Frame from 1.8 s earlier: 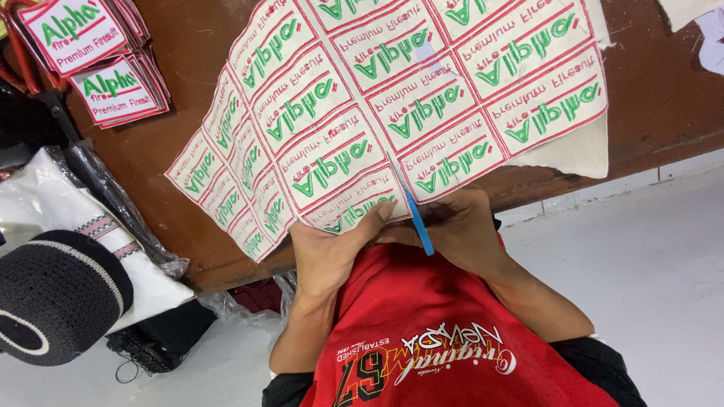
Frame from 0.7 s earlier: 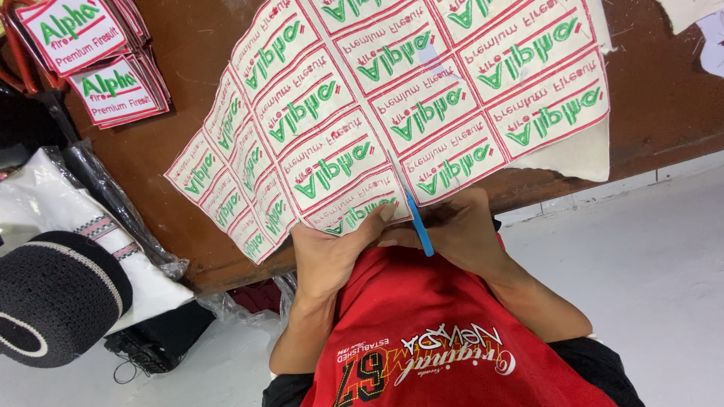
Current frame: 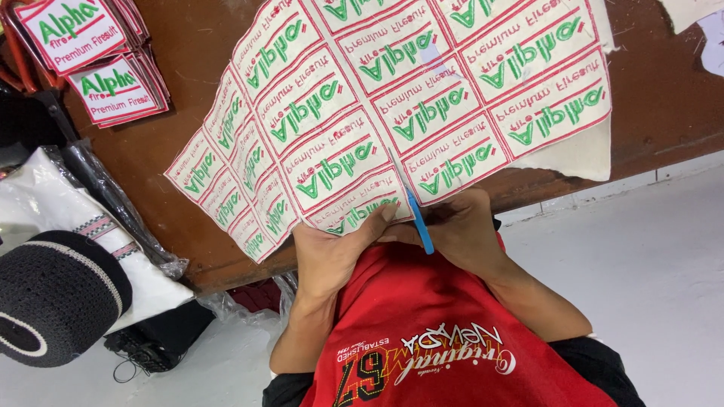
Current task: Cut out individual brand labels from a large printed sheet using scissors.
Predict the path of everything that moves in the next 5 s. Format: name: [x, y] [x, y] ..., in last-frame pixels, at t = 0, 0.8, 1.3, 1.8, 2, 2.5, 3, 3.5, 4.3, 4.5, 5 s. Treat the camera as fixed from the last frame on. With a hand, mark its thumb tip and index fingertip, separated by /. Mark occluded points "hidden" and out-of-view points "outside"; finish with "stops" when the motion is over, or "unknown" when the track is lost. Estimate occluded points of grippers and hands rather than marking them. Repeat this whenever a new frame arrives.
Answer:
sheet of Alpha brand labels: [388, 92] [385, 93] [379, 106] [369, 110] [366, 111] [374, 119] [386, 118] [397, 113] [388, 111] [389, 119] [394, 119]
small blue-handled scissors: [414, 209] [425, 233] [501, 230] [487, 210] [474, 206] [478, 195] [469, 200] [465, 205] [454, 208] stops
left hand: [385, 217]/[363, 177] [379, 211]/[358, 173] [390, 220]/[377, 206] [388, 237]/[376, 190] [385, 226]/[386, 197] [387, 233]/[382, 194] [391, 235]/[384, 189] [393, 229]/[369, 181] [385, 231]/[376, 197] [380, 233]/[374, 190] [379, 238]/[379, 194]
right hand: [382, 233]/[391, 213] [405, 279]/[400, 234] [522, 252]/[500, 234] [493, 270]/[528, 229] [482, 263]/[501, 235] [503, 247]/[489, 224] [494, 254]/[482, 227] [480, 261]/[482, 235] [469, 264]/[465, 238] [476, 263]/[455, 235] [472, 264]/[450, 236]

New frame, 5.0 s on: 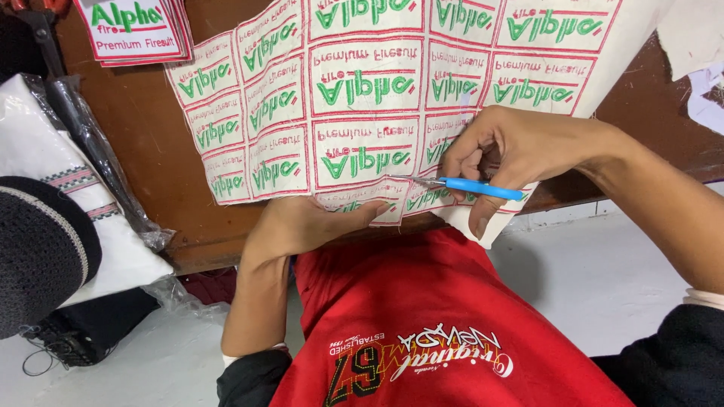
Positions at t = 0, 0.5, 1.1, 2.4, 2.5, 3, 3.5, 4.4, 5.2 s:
left hand: [380, 211]/[379, 167] [376, 208]/[361, 147] [374, 210]/[365, 153] [373, 209]/[356, 148] [375, 212]/[362, 151] [372, 213]/[362, 153] [373, 213]/[354, 143] [375, 214]/[365, 154] [376, 217]/[372, 164]
right hand: [476, 238]/[452, 211] [462, 240]/[463, 214] [461, 245]/[465, 216] [480, 199]/[461, 212] [472, 217]/[458, 214] [470, 202]/[470, 212] [477, 199]/[451, 208] [475, 201]/[453, 210] [470, 202]/[453, 214]

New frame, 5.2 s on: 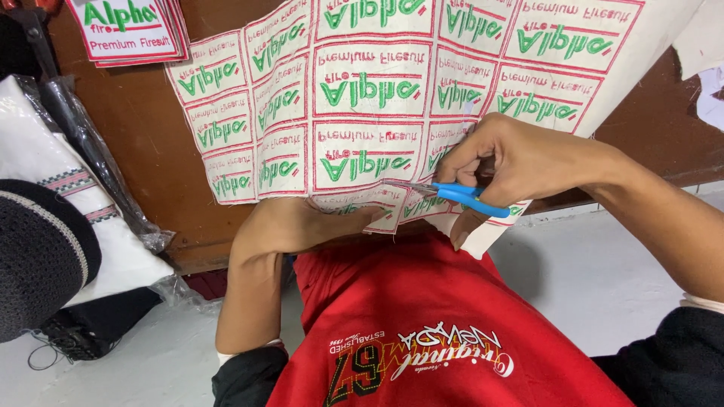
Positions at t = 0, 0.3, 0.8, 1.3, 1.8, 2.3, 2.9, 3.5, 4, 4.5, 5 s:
sheet of Alpha brand labels: [409, 92] [411, 92] [410, 95] [410, 97] [411, 95] [412, 94] [413, 96] [413, 97] [412, 98] [426, 88] [412, 88]
left hand: [375, 215]/[371, 161] [375, 216]/[367, 157] [375, 222]/[364, 157] [374, 220]/[365, 163] [375, 224]/[366, 159] [377, 225]/[372, 156] [378, 225]/[374, 162] [380, 226]/[390, 172] [379, 228]/[390, 175] [386, 204]/[385, 166] [351, 219]/[323, 174]
right hand: [471, 200]/[453, 212] [465, 199]/[446, 210] [474, 202]/[455, 214] [468, 204]/[452, 216] [475, 198]/[467, 217] [454, 217]/[451, 219] [469, 207]/[460, 220] [488, 200]/[466, 215] [472, 211]/[471, 219] [458, 241]/[479, 207] [454, 241]/[442, 217]

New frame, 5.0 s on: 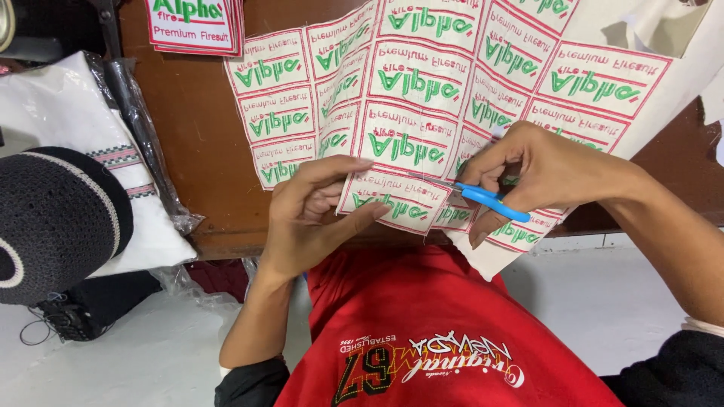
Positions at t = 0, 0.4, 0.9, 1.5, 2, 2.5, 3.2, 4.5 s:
small blue-handled scissors: [472, 193] [462, 193] [459, 195] [456, 197] stops
left hand: [380, 213]/[362, 167] [400, 207]/[410, 159] [408, 210]/[413, 148] [401, 211]/[405, 149] [401, 213]/[402, 146] [403, 215]/[406, 144] [404, 214]/[406, 141] [406, 215]/[411, 137]
right hand: [475, 243]/[465, 221] [467, 245]/[454, 220] [473, 214]/[459, 216] [459, 246]/[451, 220] [464, 224]/[463, 217] [456, 231]/[464, 221] [453, 237]/[468, 222] [449, 228]/[473, 216]

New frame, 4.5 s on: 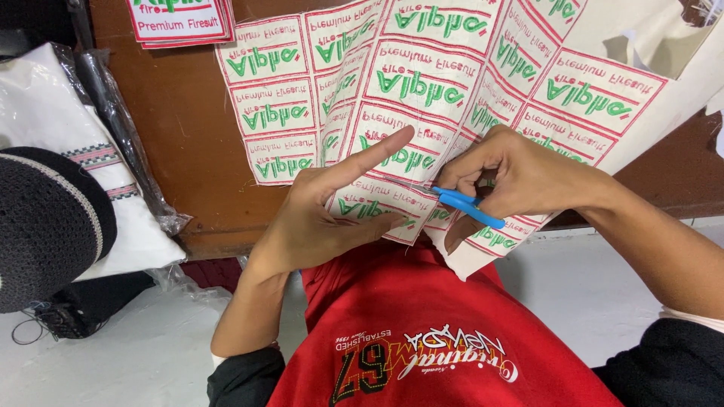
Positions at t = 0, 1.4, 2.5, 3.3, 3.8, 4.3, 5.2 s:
sheet of Alpha brand labels: [455, 102] [460, 106] [460, 104] [463, 103] [464, 99] [473, 100] [482, 102]
small blue-handled scissors: [447, 197] [442, 199] [446, 194] [440, 169] [436, 170] [433, 171] [431, 178]
left hand: [399, 218]/[405, 136] [403, 222]/[409, 136] [384, 209]/[388, 134] [375, 177]/[384, 95] [376, 178]/[387, 97] [374, 182]/[385, 93] [379, 192]/[386, 99]
right hand: [445, 229]/[470, 217] [443, 226]/[443, 223] [451, 245]/[452, 222] [440, 221]/[442, 195] [435, 223]/[441, 194] [432, 226]/[438, 201] [429, 233]/[436, 207]

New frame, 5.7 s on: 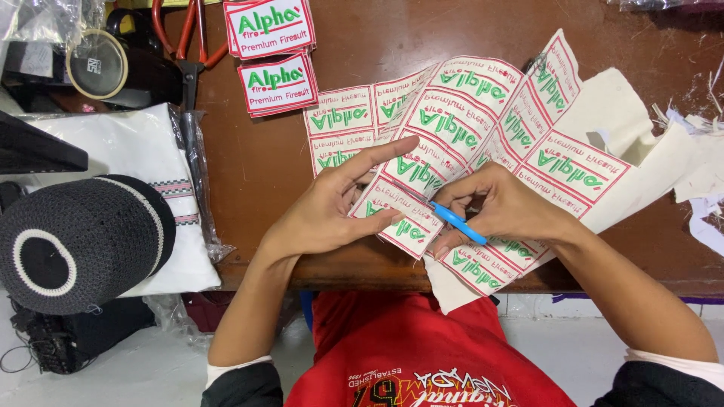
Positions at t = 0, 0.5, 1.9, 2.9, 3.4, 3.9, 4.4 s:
left hand: [399, 216]/[410, 144] [400, 217]/[411, 147] [403, 221]/[413, 149] [405, 225]/[413, 149] [408, 228]/[416, 149] stops

